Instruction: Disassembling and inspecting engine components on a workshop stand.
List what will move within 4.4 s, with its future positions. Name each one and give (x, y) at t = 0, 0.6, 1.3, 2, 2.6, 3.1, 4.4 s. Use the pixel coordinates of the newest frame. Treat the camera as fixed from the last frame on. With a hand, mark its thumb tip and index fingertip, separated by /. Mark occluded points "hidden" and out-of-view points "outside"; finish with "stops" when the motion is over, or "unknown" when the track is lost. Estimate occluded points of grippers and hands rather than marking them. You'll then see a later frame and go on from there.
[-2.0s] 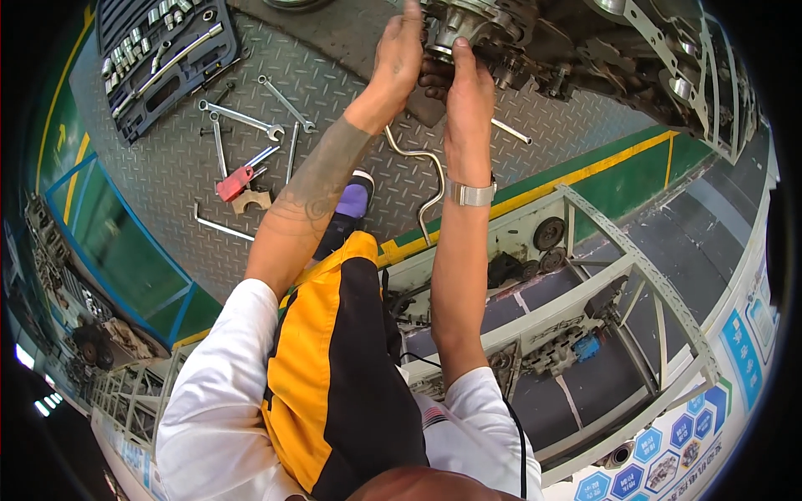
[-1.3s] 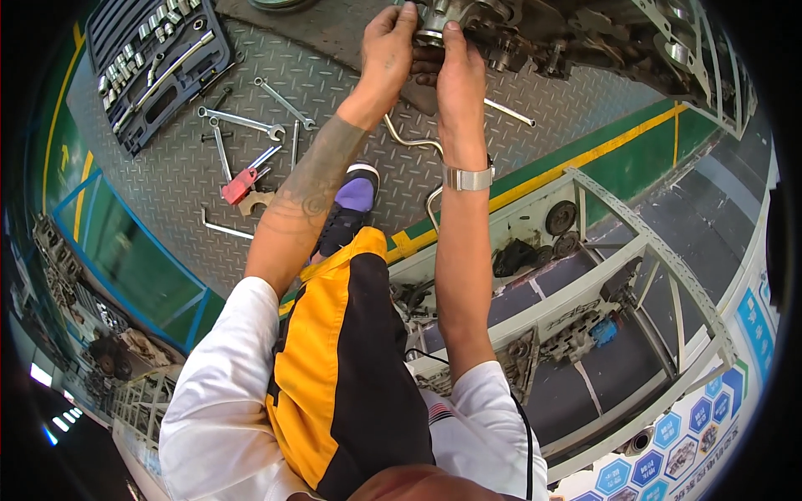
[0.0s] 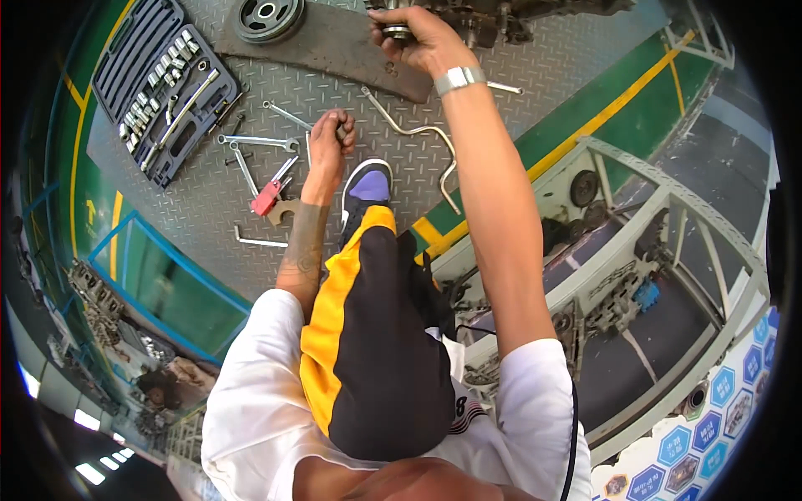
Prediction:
chrome speed handle wrench: (440, 132) (440, 132) (427, 173) (437, 161) (416, 187) (489, 227) (514, 204)
metal water pump: (397, 19) (415, 32) stops
large chrome socket: (292, 145) hidden hidden hidden (321, 126) (429, 152) hidden
small chrome socket: (366, 90) (366, 90) (352, 82) (355, 33) hidden hidden (368, 117)
left hand: (334, 117)/(342, 123) (336, 143)/(351, 139) (344, 105)/(344, 106) (402, 80)/(418, 94) (317, 132)/(323, 118) (407, 151)/(425, 144) (471, 186)/(487, 166)
right hand: (369, 25)/(373, 25) (449, 115)/(451, 120) (426, 245)/(430, 257) (420, 222)/(416, 237) (432, 256)/(435, 273) (500, 293)/(500, 311) (550, 236)/(550, 232)

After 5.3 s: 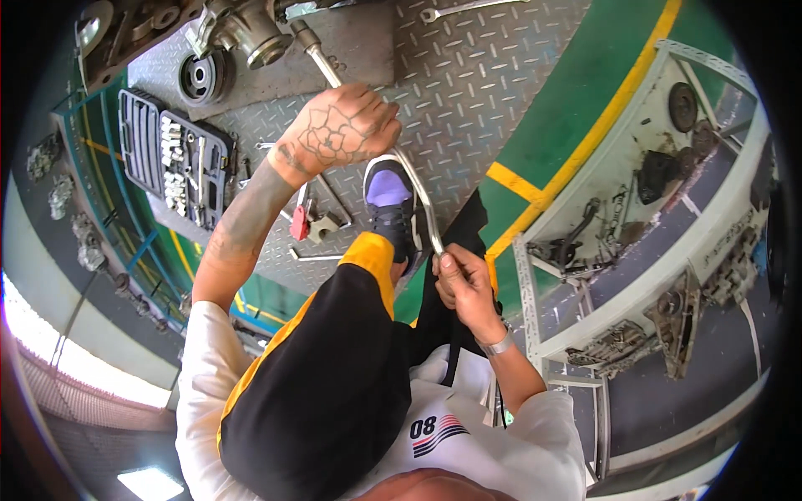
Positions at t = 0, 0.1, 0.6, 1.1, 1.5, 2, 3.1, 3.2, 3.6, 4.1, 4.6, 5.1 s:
chrome speed handle wrench: (403, 163) (402, 144) (394, 139) (436, 122) (406, 145) (400, 159) (378, 180) (375, 194) (425, 124) (410, 147) (414, 142) (406, 154)
large chrome socket: (305, 34) (304, 21) (288, 28) (294, 21) (297, 22) (297, 34) (323, 31) (300, 36) (303, 35) (298, 32) (301, 29) (292, 40)
left hand: (379, 122)/(387, 112) (376, 116)/(382, 107) (362, 108)/(369, 100) (478, 135)/(460, 139) (439, 145)/(432, 151) (420, 160)/(415, 168) (417, 151)/(413, 163) (399, 163)/(395, 173) (424, 138)/(416, 141) (436, 153)/(426, 158) (455, 144)/(446, 154) (436, 158)/(429, 166)
right hand: (445, 250)/(442, 272) (444, 241)/(440, 262) (440, 220)/(437, 241) (449, 202)/(441, 214) (445, 209)/(432, 229) (451, 217)/(439, 233) (474, 213)/(461, 232) (464, 212)/(451, 230) (470, 207)/(463, 227) (453, 218)/(442, 233) (467, 212)/(455, 227) (484, 208)/(475, 225)

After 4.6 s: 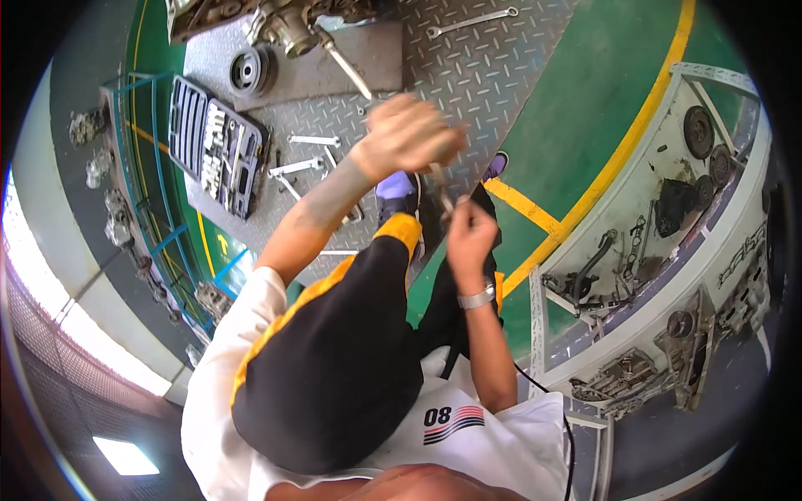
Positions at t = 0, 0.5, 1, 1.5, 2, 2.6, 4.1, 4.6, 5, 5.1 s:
chrome speed handle wrench: (411, 135) (402, 143) (432, 127) (473, 156) (506, 107) (482, 100) stops
metal water pump: (289, 28) (289, 28) (289, 28) (289, 28) (289, 28) (270, 49) (471, 452) (744, 393) (634, 355) (626, 360)
large chrome socket: (322, 38) (315, 45) (370, 51) (445, 83) (445, 53) (444, 1) hidden hidden hidden hidden
left hand: (443, 134)/(434, 141) (429, 149)/(421, 154) (362, 117)/(361, 93) (422, 48)/(412, 30) (371, 121)/(364, 116) (365, 125)/(360, 115) (692, 74)/(661, 88) unknown
right hand: (456, 200)/(448, 217) (468, 190)/(462, 210) (466, 208)/(478, 229) (496, 247)/(502, 268) (454, 173)/(464, 188) (295, 49)/(300, 63) (473, 423)/(481, 425) (737, 321)/(757, 309) (617, 327)/(636, 321) (614, 340)/(625, 337)

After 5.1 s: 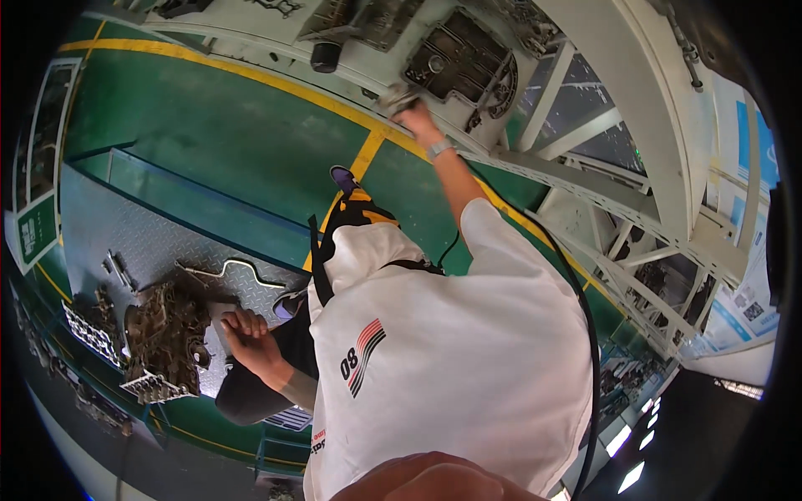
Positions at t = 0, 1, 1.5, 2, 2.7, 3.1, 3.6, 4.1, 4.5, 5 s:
chrome speed handle wrench: (238, 263) (238, 263) (238, 263) (238, 263) (238, 263) (238, 263) (238, 263) (238, 263) (229, 252) (227, 247)
metal water pump: (399, 100) (487, 72) (494, 73) (475, 106) (485, 114) (485, 114) hidden hidden hidden hidden
left hand: (221, 319)/(236, 323) (252, 299)/(253, 297) (248, 299)/(253, 296) (260, 278)/(267, 275) (396, 167)/(392, 142) (303, 206)/(303, 190) (212, 440)/(207, 437) (204, 350)/(202, 358) (202, 348)/(197, 353) (175, 378)/(172, 374)
right hand: (397, 110)/(401, 89) (468, 79)/(493, 79) (481, 76)/(500, 81) (461, 103)/(472, 100) (386, 135)/(367, 144) (470, 82)/(466, 85) (484, 85)/(487, 82) (282, 210)/(283, 205) (278, 273)/(281, 256) (268, 276)/(271, 266)

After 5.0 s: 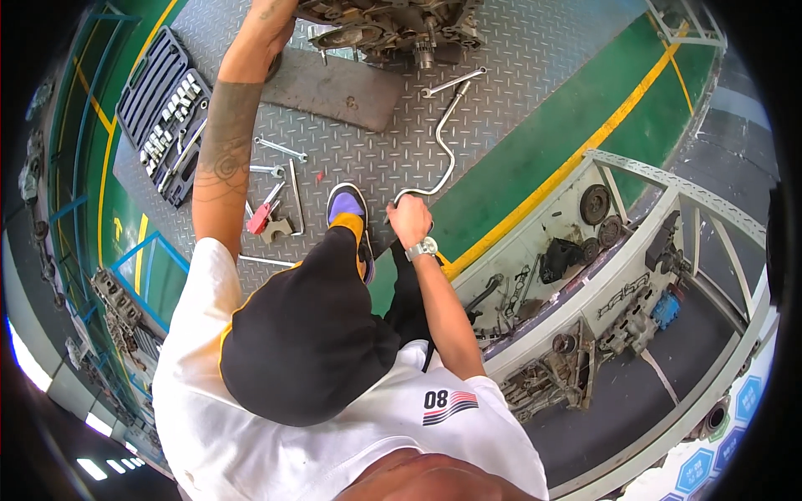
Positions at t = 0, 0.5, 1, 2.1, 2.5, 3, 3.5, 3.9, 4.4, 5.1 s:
chrome speed handle wrench: (450, 153) (440, 170) stops
aluminium cylinder head: (595, 364) (595, 364) (595, 364) outside outside outside outside outside outside hidden
left hand: outside (338, 3)/outside outside outside outside unknown
right hand: (393, 200)/(403, 205) outside outside/(381, 15) (307, 29)/(344, 50) (343, 58)/(372, 79) outside/(404, 32) (333, 17)/(380, 80) (323, 13)/(364, 62) (326, 27)/(371, 60) outside/(288, 36)

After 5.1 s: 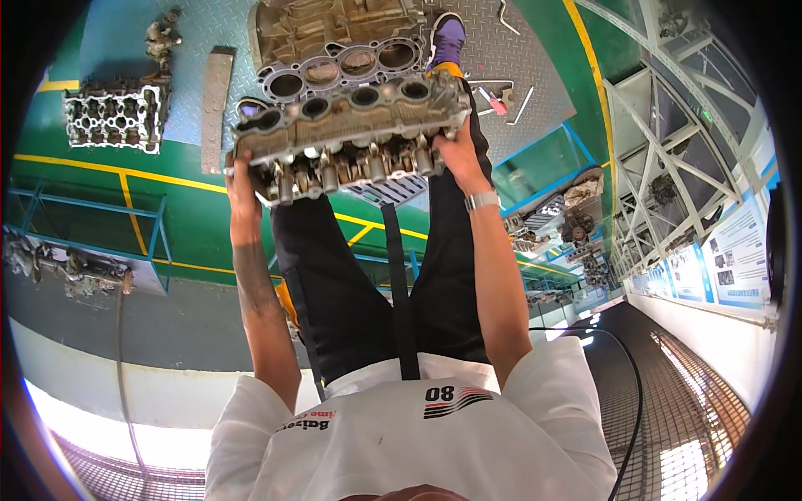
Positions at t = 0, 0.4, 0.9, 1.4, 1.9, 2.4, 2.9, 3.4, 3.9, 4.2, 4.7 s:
aluminium cylinder head: (348, 138) (316, 227) (469, 384) (735, 311) hidden hidden hidden hidden hidden hidden hidden
left hand: (242, 150)/(245, 142) (199, 269)/(180, 249) outside unknown
right hand: (435, 138)/(450, 109) (433, 203)/(451, 157) (548, 272)/(558, 229) (698, 260)/(697, 244) (710, 255)/(709, 248) unknown

